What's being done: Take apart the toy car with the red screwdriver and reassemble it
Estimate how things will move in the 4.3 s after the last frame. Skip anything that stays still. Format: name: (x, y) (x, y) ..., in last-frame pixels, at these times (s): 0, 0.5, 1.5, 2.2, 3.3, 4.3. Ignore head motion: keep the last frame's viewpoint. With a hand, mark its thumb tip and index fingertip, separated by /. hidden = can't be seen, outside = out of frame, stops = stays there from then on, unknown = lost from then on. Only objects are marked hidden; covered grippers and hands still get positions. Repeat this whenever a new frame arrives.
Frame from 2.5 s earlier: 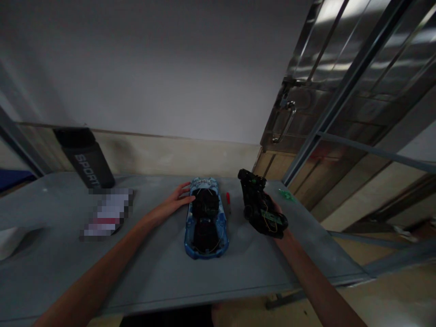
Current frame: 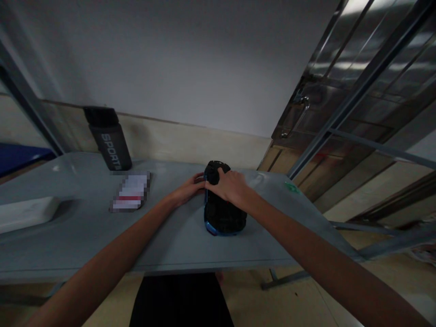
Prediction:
right hand: (203, 181)/(218, 175) (223, 173)/(222, 170) (245, 201)/(244, 202) (237, 198)/(237, 198) (236, 191)/(237, 193) (232, 189)/(234, 187)

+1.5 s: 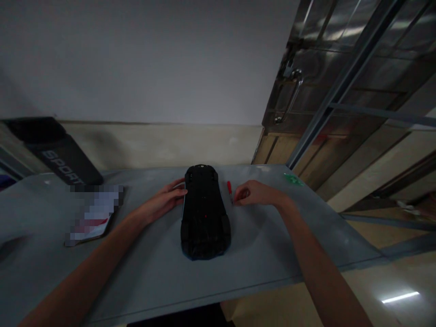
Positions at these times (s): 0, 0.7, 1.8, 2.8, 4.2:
right hand: (235, 207)/(236, 206) (228, 203)/(228, 202) (222, 196)/(226, 198) (216, 196)/(220, 192) (253, 200)/(253, 205)

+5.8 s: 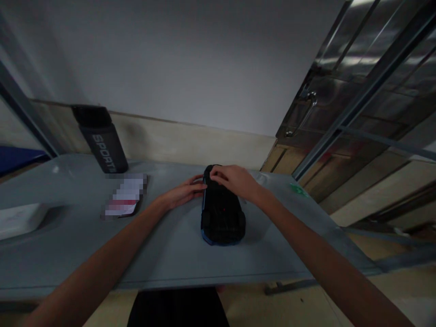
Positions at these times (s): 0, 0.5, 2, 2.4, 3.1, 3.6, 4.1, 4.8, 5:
right hand: (211, 178)/(210, 179) (234, 188)/(231, 183) (246, 173)/(240, 169) (246, 173)/(240, 169) (244, 174)/(238, 174) (243, 174)/(236, 170) (243, 176)/(235, 170) (244, 176)/(235, 168) (240, 176)/(234, 171)

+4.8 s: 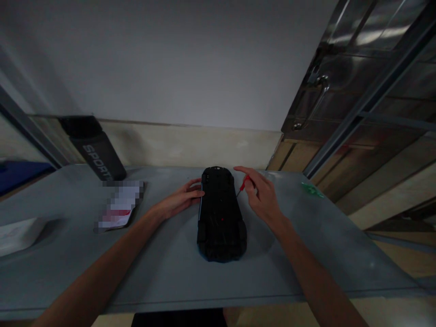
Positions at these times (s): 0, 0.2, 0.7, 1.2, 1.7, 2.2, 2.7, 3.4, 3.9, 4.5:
small red screwdriver: (243, 186) (244, 183) (244, 183) (248, 184) (242, 187) (242, 188) (245, 184) (245, 184) (244, 184) (207, 181)
right hand: (244, 180)/(233, 171) (239, 181)/(232, 175) (237, 180)/(233, 176) (242, 177)/(238, 175) (243, 180)/(234, 176) (243, 176)/(234, 175) (241, 179)/(235, 177) (241, 181)/(235, 177) (238, 177)/(234, 178) (199, 183)/(202, 186)

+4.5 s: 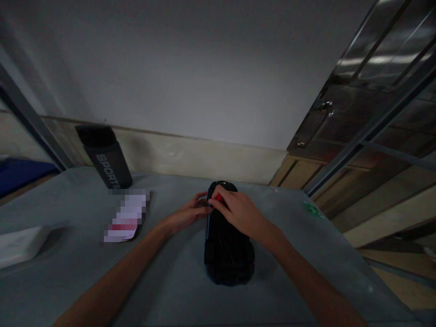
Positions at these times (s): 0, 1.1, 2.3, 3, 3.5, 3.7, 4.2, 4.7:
left hand: (212, 209)/(211, 194) (213, 210)/(212, 197) (212, 211)/(213, 197) (212, 210)/(211, 200) (212, 210)/(212, 204) (211, 211)/(212, 199) stops
right hand: (210, 200)/(211, 202) (210, 200)/(208, 200) (208, 200)/(203, 199) (208, 204)/(204, 202) (206, 202)/(203, 204) (207, 199)/(206, 199) (206, 203)/(204, 204) (207, 200)/(208, 201)

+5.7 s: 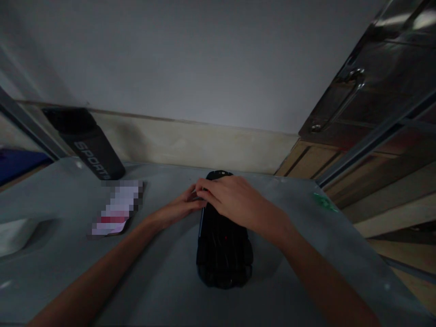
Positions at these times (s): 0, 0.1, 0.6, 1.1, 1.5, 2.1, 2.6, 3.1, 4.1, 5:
left hand: (207, 205)/(207, 194) (207, 205)/(208, 190) (206, 203)/(208, 185) (196, 190)/(201, 177) (196, 196)/(202, 190) (197, 197)/(203, 192) (197, 198)/(203, 193) (197, 198)/(203, 193) stops
right hand: (201, 194)/(199, 195) (203, 188)/(205, 191) (242, 167)/(243, 188) (240, 193)/(238, 191) stops

